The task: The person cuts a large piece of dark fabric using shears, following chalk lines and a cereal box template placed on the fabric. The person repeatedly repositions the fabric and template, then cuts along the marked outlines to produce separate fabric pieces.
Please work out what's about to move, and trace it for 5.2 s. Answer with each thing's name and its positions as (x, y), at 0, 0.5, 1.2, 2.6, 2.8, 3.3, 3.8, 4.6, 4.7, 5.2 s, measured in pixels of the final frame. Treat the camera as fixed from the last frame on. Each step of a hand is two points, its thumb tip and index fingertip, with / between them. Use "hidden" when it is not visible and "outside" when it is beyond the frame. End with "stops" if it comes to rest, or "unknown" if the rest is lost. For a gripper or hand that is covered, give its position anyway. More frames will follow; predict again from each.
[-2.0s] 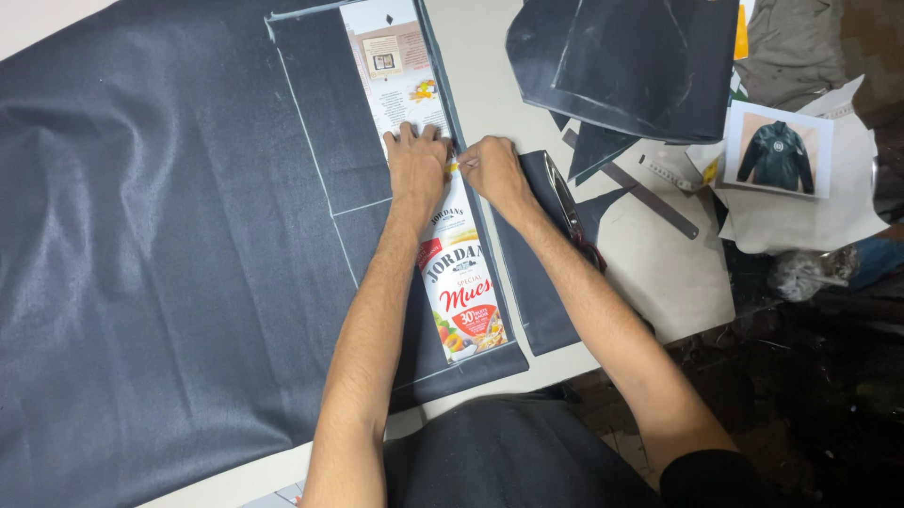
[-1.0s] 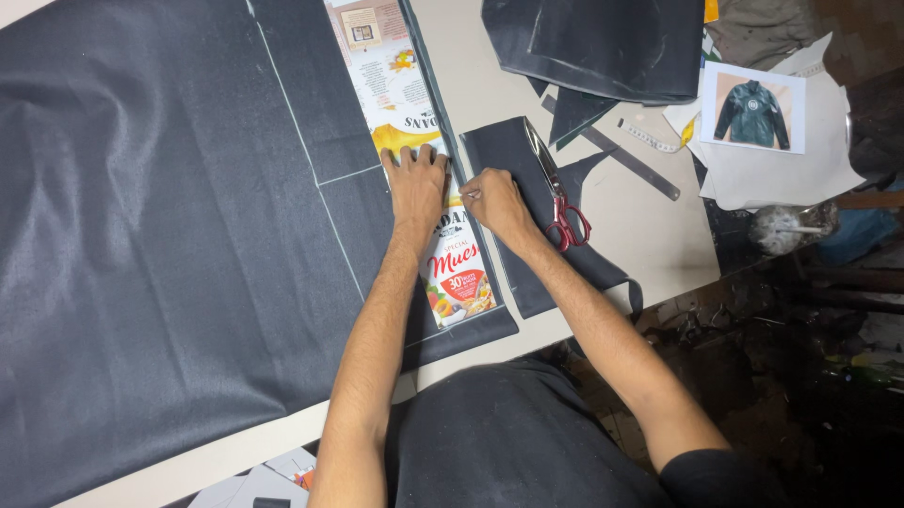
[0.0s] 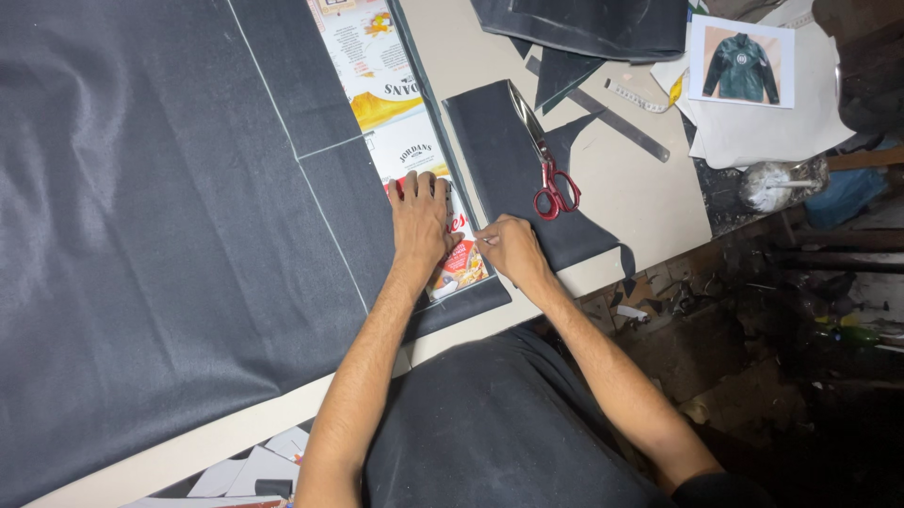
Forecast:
small pale tailor's chalk: (483, 240) (498, 273) (450, 289) (477, 265) (516, 194) (410, 286) hidden hidden hidden hidden
left hand: (456, 239)/(441, 185) (460, 237)/(447, 186) (460, 238)/(445, 185) (452, 226)/(446, 184) (457, 218)/(446, 185) (472, 216)/(449, 192) (471, 209)/(442, 189) (458, 226)/(444, 209) (463, 224)/(441, 206) (449, 229)/(441, 191)
right hand: (477, 241)/(479, 233) (492, 277)/(493, 267) (455, 295)/(450, 280) (479, 265)/(476, 252) (513, 207)/(508, 188) (418, 267)/(408, 264) (433, 278)/(432, 277) (404, 238)/(400, 236) (397, 221)/(396, 217) (365, 139)/(364, 142)

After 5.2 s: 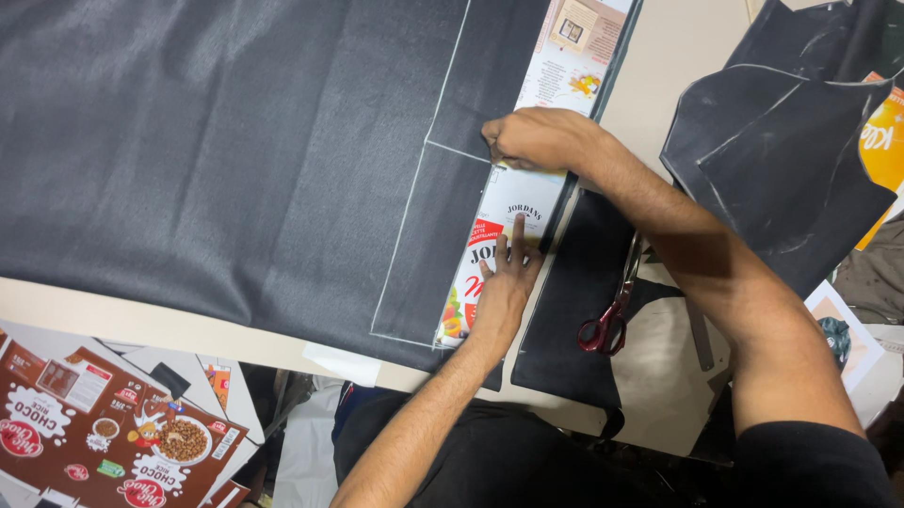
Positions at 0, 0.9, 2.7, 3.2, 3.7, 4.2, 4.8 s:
small pale tailor's chalk: hidden (513, 74) hidden outside (560, 306) (604, 335) (650, 344)
left hand: (508, 282)/(528, 248) (506, 235)/(531, 189) (516, 210)/(527, 203) (518, 217)/(532, 210) (529, 203)/(546, 200) (522, 221)/(546, 205) (520, 219)/(551, 187)
right hand: (508, 159)/(504, 158) (515, 83)/(518, 68) outside outside (561, 309)/(566, 296) (601, 346)/(610, 334) (649, 349)/(662, 347)

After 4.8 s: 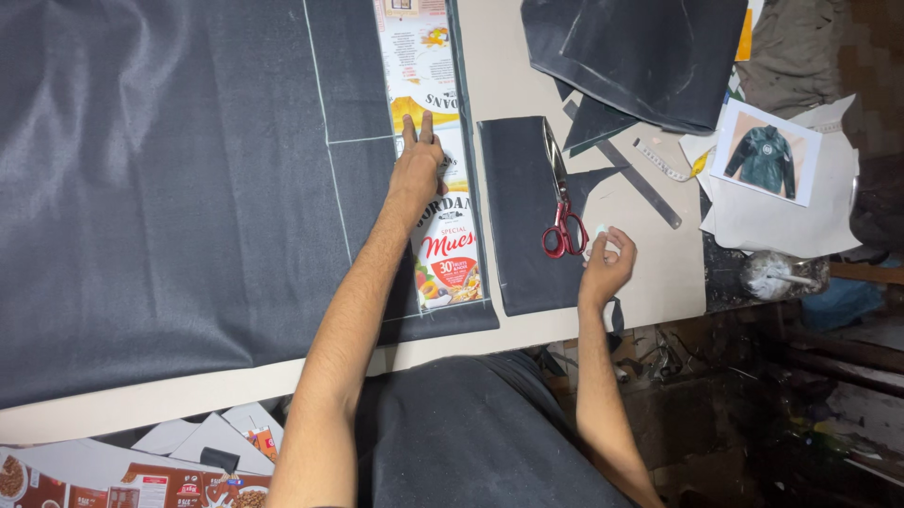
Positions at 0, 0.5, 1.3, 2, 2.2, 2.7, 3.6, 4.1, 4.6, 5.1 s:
cereal box cardboard template strip: (434, 137) (434, 137) (198, 143) (175, 177) stops
red-handled shears: (561, 198) (561, 198) (561, 199) (554, 202) (532, 233) (469, 418) (428, 369) stops
large dark fabric with chalk lines: (219, 176) (219, 176) (219, 176) (219, 176) (219, 176) (219, 176) (239, 224) stops
left hand: (427, 185)/(437, 144) (437, 157)/(386, 110) (177, 164)/(132, 128) (402, 353)/(399, 337) (401, 353)/(399, 337) (392, 354)/(399, 339) stops
right hand: (600, 236)/(611, 229) (605, 236)/(614, 235) (558, 255)/(572, 237) (534, 237)/(550, 244) (511, 284)/(516, 290) (474, 452)/(488, 463) (423, 408)/(426, 419) (421, 405)/(426, 422) stops

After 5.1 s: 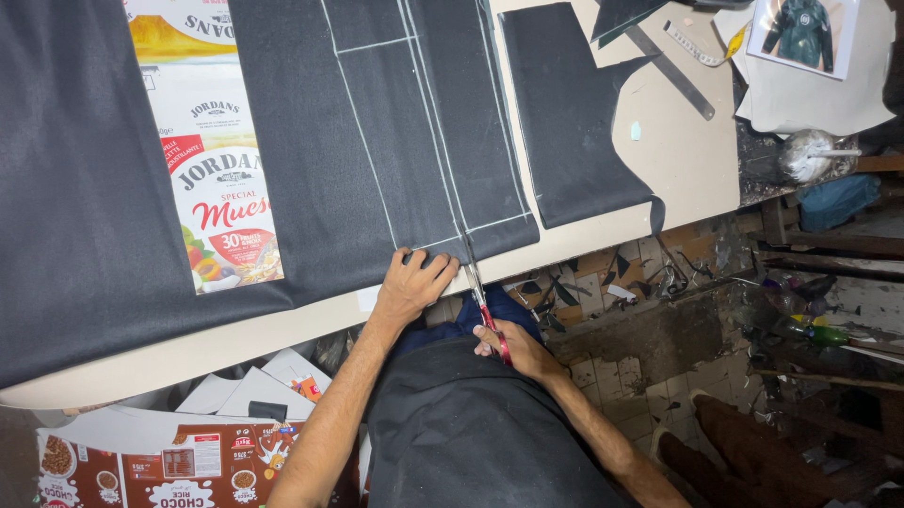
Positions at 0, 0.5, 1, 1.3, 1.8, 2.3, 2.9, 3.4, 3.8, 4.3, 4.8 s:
red-handled shears: (479, 294) (479, 294) (479, 292) (479, 293) (479, 292) (481, 296) (475, 281) (475, 279) (473, 272) (473, 261) (470, 248)
right hand: (479, 326)/(485, 349) (479, 325)/(488, 349) (475, 321)/(484, 346) (478, 320)/(483, 344) (474, 321)/(488, 346) (475, 321)/(493, 344) (467, 306)/(479, 334) (466, 309)/(486, 333) (464, 296)/(477, 325) (461, 290)/(477, 315) (460, 270)/(473, 302)

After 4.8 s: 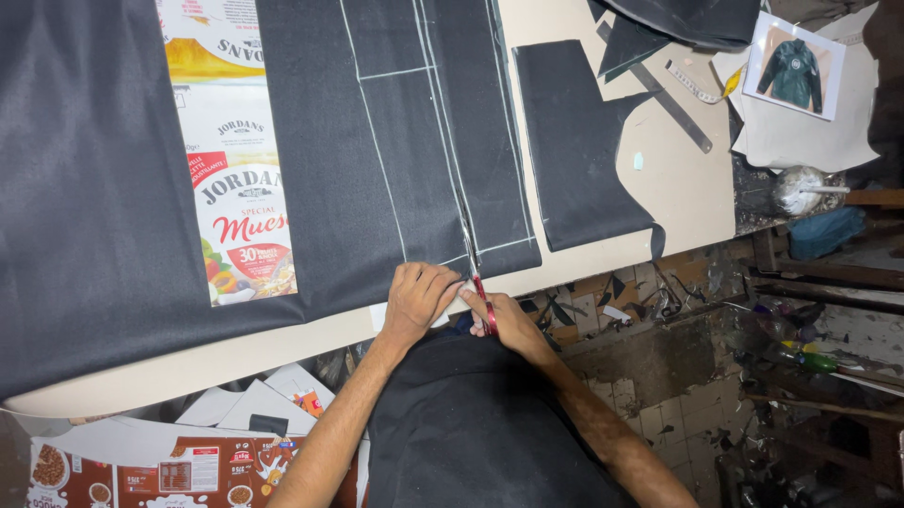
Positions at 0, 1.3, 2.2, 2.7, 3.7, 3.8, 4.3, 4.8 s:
red-handled shears: (475, 270) (476, 249) (474, 228) (466, 224) (465, 204) (465, 203) (462, 177) (462, 169)
large dark fabric with chalk lines: (297, 165) (298, 155) (298, 148) (292, 143) stops
left hand: (459, 286)/(454, 275) (405, 254)/(399, 251) (393, 250)/(391, 249) (385, 248)/(385, 246) (374, 248)/(380, 246) (371, 248)/(378, 248) (367, 248)/(375, 250) (361, 246)/(370, 247)
right hand: (465, 292)/(476, 324) (462, 271)/(481, 303) (469, 246)/(478, 286) (460, 248)/(476, 279) (453, 224)/(473, 256) (453, 224)/(473, 256) (452, 195)/(472, 234) (450, 188)/(469, 226)

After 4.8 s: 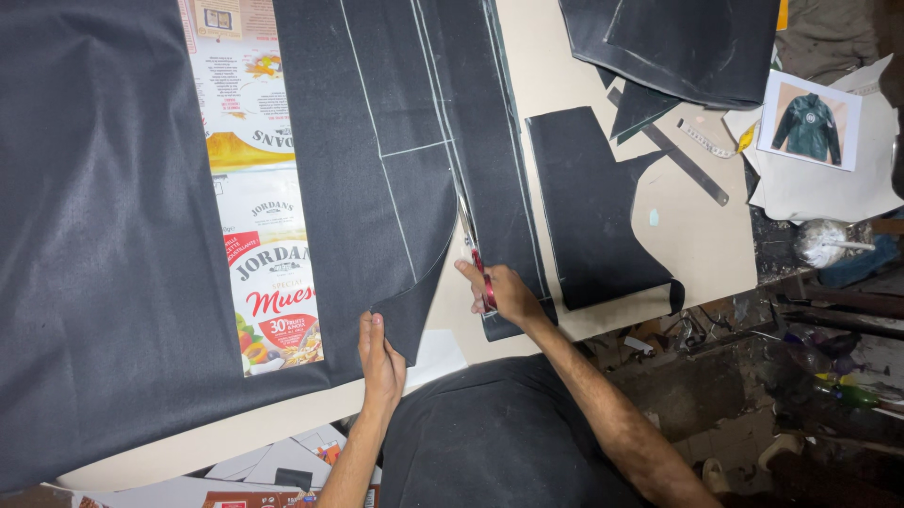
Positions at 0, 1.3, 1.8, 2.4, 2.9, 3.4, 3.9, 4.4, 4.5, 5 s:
red-handled shears: (473, 246) (465, 205) (463, 202) (461, 200) (460, 198) (459, 196) (460, 194) (456, 174) (455, 173) (452, 159)
left hand: (376, 316)/(385, 315) (371, 319)/(372, 310) (366, 320)/(368, 309) (369, 318)/(369, 311) (363, 319)/(364, 311) (365, 318)/(365, 312) (361, 321)/(363, 313) (359, 323)/(365, 312) stops
right hand: (462, 264)/(480, 299) (449, 221)/(472, 256) (455, 210)/(467, 248) (448, 211)/(471, 245) (451, 209)/(465, 249) (443, 212)/(464, 249) (446, 210)/(470, 245) (438, 188)/(463, 223) (437, 189)/(463, 223) (437, 162)/(456, 202)

